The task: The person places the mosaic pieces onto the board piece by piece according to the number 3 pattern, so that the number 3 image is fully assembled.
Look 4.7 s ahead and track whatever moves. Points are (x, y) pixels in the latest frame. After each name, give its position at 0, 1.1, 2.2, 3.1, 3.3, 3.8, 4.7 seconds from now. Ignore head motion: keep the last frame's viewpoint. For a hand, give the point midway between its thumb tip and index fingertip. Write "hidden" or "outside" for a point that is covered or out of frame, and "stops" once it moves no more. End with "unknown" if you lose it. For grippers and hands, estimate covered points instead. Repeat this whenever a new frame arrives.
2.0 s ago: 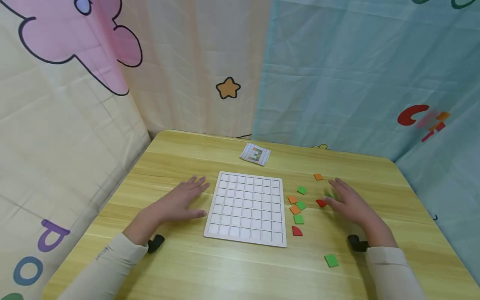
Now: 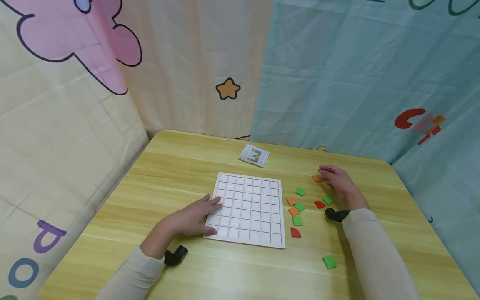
right hand: (319, 169) (316, 177) stops

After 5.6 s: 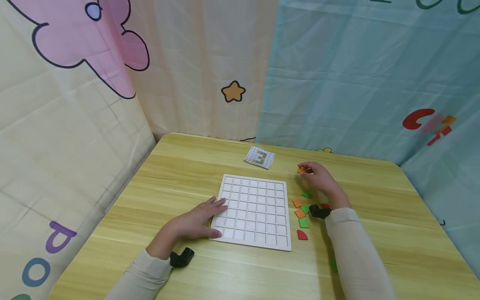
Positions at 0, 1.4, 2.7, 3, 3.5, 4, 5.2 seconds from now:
orange square mosaic tile: (301, 170) (251, 179) (244, 187) stops
right hand: (298, 170) (247, 180) (241, 188) (241, 189) (241, 189) (241, 188) (254, 181)

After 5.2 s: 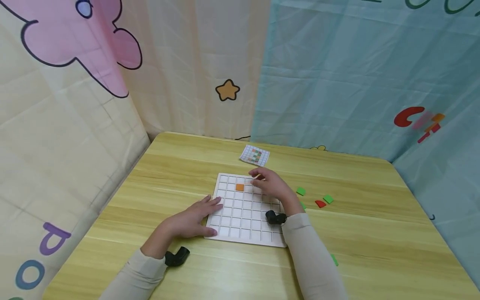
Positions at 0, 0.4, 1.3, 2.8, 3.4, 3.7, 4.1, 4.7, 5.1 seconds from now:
green square mosaic tile: (301, 191) (301, 191) (301, 191) (301, 191) (301, 191) (301, 191) (300, 187) (293, 181) (283, 180)
right hand: (249, 179) (260, 180) (295, 184) (298, 191) (299, 192) (298, 192) (297, 189) (291, 182) (281, 181)

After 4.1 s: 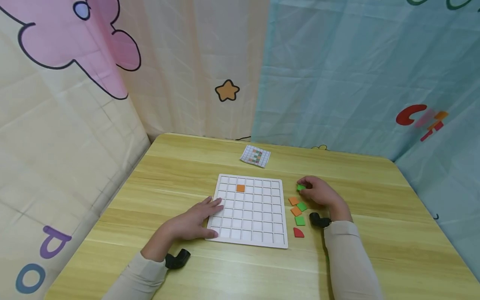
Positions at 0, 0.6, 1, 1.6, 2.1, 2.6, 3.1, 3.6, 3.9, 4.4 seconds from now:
green square mosaic tile: (301, 187) (294, 181) (284, 181) (271, 179) (262, 179) (252, 183) (249, 187) stops
right hand: (298, 189) (292, 182) (282, 182) (268, 180) (259, 180) (250, 184) (246, 188) stops

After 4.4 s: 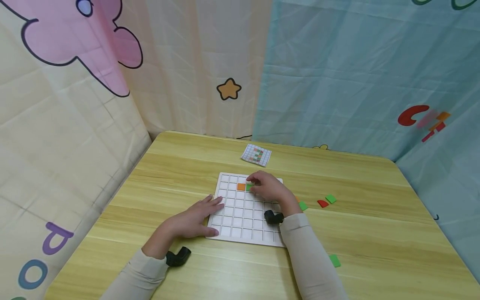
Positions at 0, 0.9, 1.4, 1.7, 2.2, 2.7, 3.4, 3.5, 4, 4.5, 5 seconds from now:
red quarter-circle mosaic tile: (323, 203) (323, 203) (323, 203) (323, 203) (323, 203) (321, 203) (322, 203) (322, 203) (322, 203) (322, 203) (316, 194)
right hand: (247, 186) (271, 185) (296, 189) (314, 195) (323, 203) (321, 205) (321, 206) (321, 206) (319, 206) (320, 205) (313, 197)

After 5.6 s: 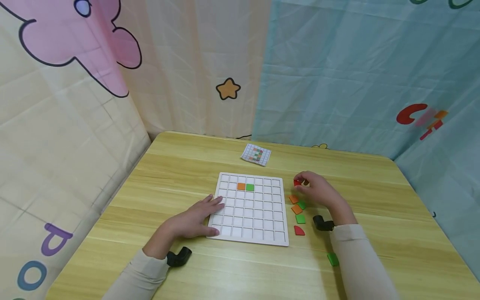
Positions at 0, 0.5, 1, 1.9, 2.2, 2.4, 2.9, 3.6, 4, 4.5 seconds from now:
red quarter-circle mosaic tile: (297, 182) (284, 176) (272, 177) (260, 183) (258, 185) (259, 185) (258, 186) stops
right hand: (294, 186) (280, 179) (269, 179) (256, 187) (254, 188) (254, 189) (254, 189) (259, 185) (270, 184) (288, 188)

